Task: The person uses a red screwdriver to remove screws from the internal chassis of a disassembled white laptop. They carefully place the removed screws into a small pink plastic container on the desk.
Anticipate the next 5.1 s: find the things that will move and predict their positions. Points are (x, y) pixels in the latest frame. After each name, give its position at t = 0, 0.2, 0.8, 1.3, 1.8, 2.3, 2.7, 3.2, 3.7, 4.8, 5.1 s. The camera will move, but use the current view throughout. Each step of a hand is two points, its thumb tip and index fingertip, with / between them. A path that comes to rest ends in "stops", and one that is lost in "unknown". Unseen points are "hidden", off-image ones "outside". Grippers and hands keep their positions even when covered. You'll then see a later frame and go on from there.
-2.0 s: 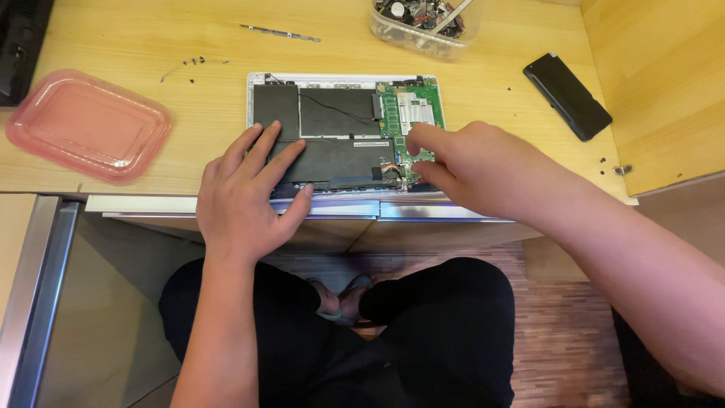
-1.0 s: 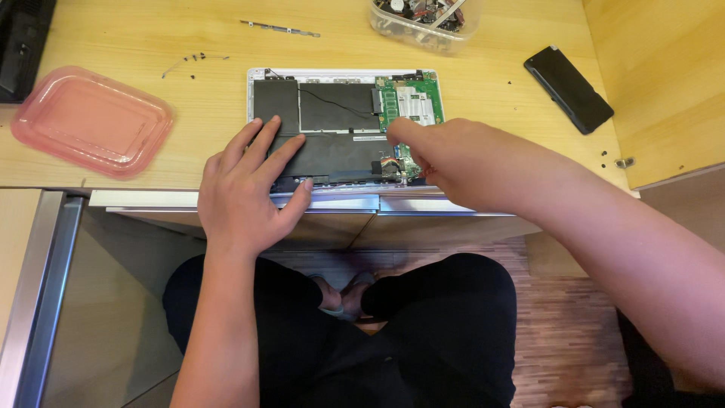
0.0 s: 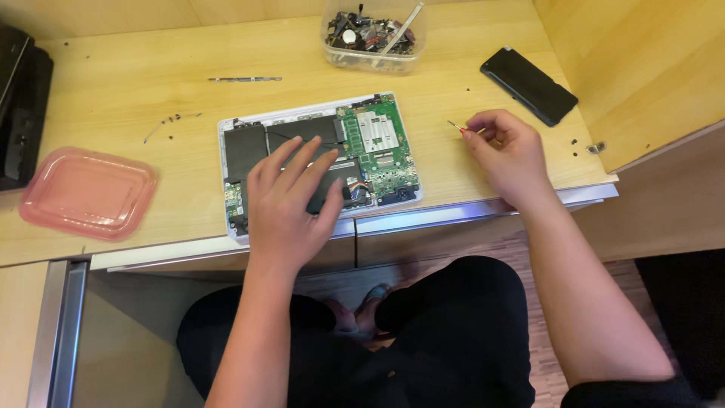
red precision screwdriver: (471, 134) (455, 140) (598, 143) (581, 183) (538, 212) (487, 210) (435, 207) (383, 188) (388, 182) (457, 145) (455, 129)
left hand: (335, 179)/(337, 155) (351, 168)/(352, 143) (349, 170)/(348, 145) (350, 170)/(349, 147) (348, 170)/(346, 146) (350, 169)/(346, 146) (348, 169)/(344, 147) (348, 171)/(341, 151) (346, 171)/(339, 151) (353, 213)/(373, 202) (355, 215)/(373, 196)
right hand: (467, 136)/(472, 123) (453, 143)/(445, 132) (581, 135)/(579, 127) (575, 186)/(572, 161) (537, 207)/(535, 191) (532, 208)/(530, 204) (410, 200)/(408, 202) (382, 195)/(377, 197) (385, 196)/(376, 188) (452, 135)/(455, 125) (452, 137)/(458, 122)

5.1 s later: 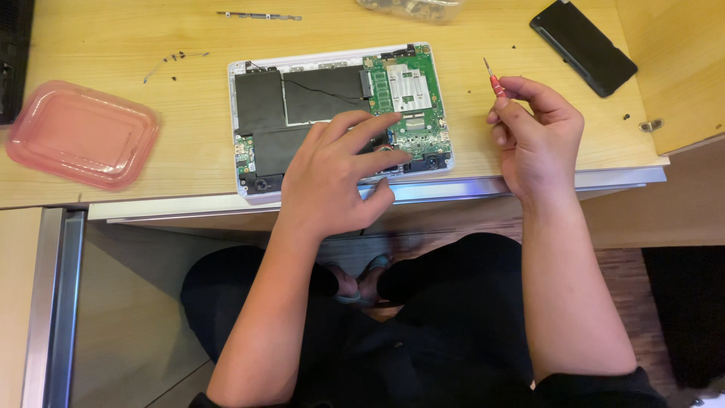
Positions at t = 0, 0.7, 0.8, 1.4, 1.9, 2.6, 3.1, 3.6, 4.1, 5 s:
red precision screwdriver: (500, 93) (481, 99) (467, 99) (458, 140) (451, 137) (436, 146) (430, 146) (449, 155) (424, 140) (419, 145)
left hand: (380, 183)/(403, 163) (372, 167)/(392, 133) (369, 162)/(388, 132) (369, 159)/(386, 127) (369, 159)/(384, 132) (369, 162)/(384, 135) (368, 162)/(384, 133) stops
right hand: (495, 103)/(504, 85) (468, 104)/(496, 88) (463, 104)/(480, 94) (438, 146)/(444, 115) (427, 152)/(434, 119) (416, 161)/(415, 147) (411, 160)/(400, 142) (423, 171)/(420, 167) (397, 157)/(416, 147) (395, 156)/(402, 132)

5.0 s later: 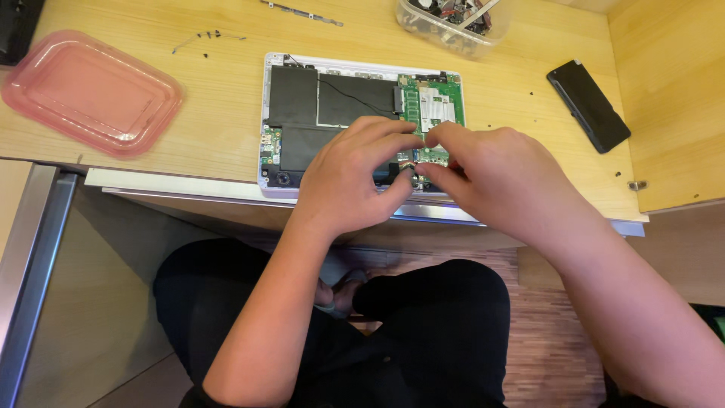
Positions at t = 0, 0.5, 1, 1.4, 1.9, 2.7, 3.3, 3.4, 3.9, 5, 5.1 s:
red precision screwdriver: (451, 165) (452, 171) (454, 177) (501, 177) (551, 176) (542, 159) (540, 170) (553, 179) (389, 299) (354, 155) (355, 155)
left hand: (403, 172)/(422, 143) (405, 173)/(422, 142) (402, 172)/(421, 142) (404, 170)/(421, 143) (551, 167)/(578, 151) (611, 159)/(612, 167) (539, 243)/(525, 243) (410, 273)/(402, 280) (305, 314)/(285, 290) (225, 94)/(228, 91) (224, 93)/(227, 90)
right hand: (427, 171)/(435, 150) (428, 183)/(416, 154) (443, 194)/(447, 171) (437, 181)/(438, 176) (531, 157)/(546, 160) (529, 162)/(527, 162) (524, 158)/(539, 162) (544, 166)/(550, 168) (367, 314)/(375, 300) (340, 171)/(333, 171) (340, 169)/(334, 170)

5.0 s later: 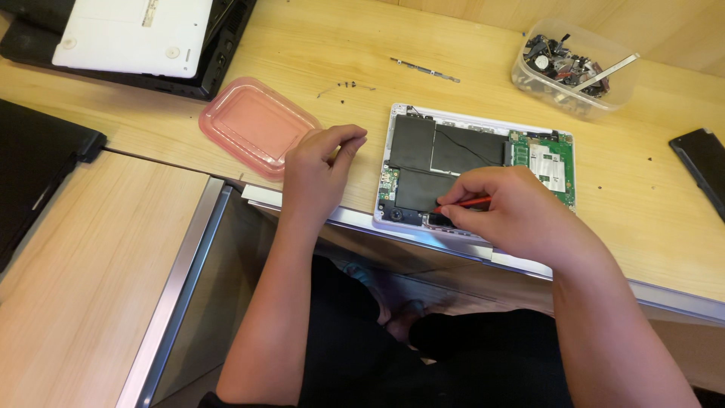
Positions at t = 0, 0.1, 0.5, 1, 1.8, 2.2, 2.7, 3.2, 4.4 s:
red precision screwdriver: (469, 203) (469, 202) (455, 204) hidden hidden hidden (435, 204) hidden (483, 182)
right hand: (454, 215)/(446, 214) (452, 213)/(446, 213) (439, 212)/(442, 214) (435, 209)/(446, 222) (417, 198)/(419, 192) (436, 197)/(419, 187) (435, 212)/(415, 197) (435, 204)/(425, 200) (460, 186)/(459, 186)

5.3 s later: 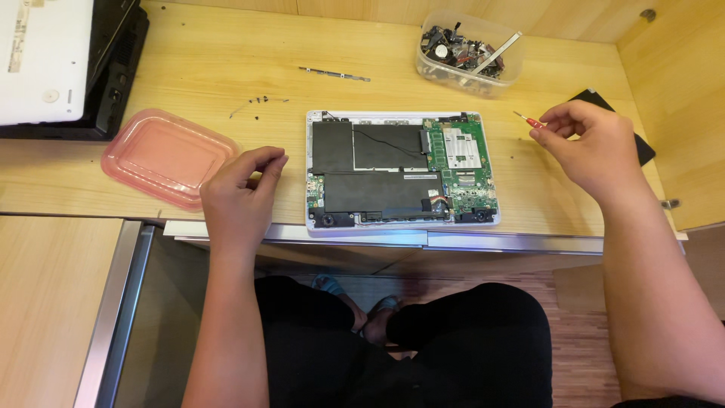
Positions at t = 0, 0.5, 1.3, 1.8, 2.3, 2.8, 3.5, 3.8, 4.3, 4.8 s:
red precision screwdriver: (542, 127) (435, 199) (443, 301) (454, 302) (455, 299) (477, 270) (534, 267) (545, 275) (575, 184) (590, 189)
left hand: (279, 159)/(282, 157) (326, 206)/(317, 202) (383, 301)/(373, 290) (389, 302)/(384, 284) (388, 306)/(386, 289) (345, 293)/(334, 285) (313, 301)/(317, 299) (321, 299)/(323, 294) (321, 281)/(322, 272) (434, 52)/(408, 54)
right hand: (533, 132)/(541, 128) (419, 196)/(418, 186) (427, 304)/(421, 290) (433, 304)/(446, 297) (447, 309)/(446, 295) (468, 279)/(471, 264) (529, 270)/(535, 259) (540, 278)/(544, 266) (594, 195)/(572, 180) (582, 174)/(584, 178)

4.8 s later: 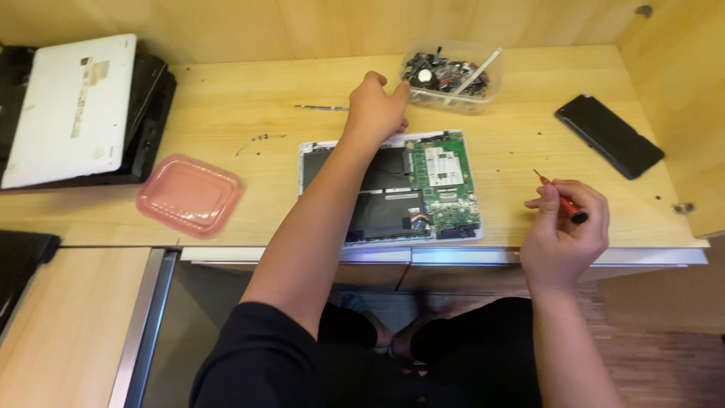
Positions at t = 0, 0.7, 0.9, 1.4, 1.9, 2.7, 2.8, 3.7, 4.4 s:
red precision screwdriver: (562, 201) outside (704, 235) (705, 232) (642, 263) (571, 349) (568, 353) (523, 383) (521, 373)
small black screw: (658, 197) (658, 197) (658, 197) (658, 197) (570, 214) (482, 290) (473, 295) (462, 296) (460, 291)
left hand: (404, 83)/(387, 86) (293, 186)/(271, 162) (240, 235)/(222, 219) (266, 252)/(250, 236) (452, 272)/(453, 254) (481, 305)/(475, 294) (470, 315)/(462, 301) (462, 321)/(460, 302) (466, 320)/(458, 293)
right hand: (553, 185)/(555, 190) outside (690, 220)/(706, 224) (694, 216)/(705, 223) (632, 249)/(640, 252) (558, 352)/(570, 338) (558, 358)/(569, 344) (494, 386)/(515, 373) (496, 380)/(517, 361)

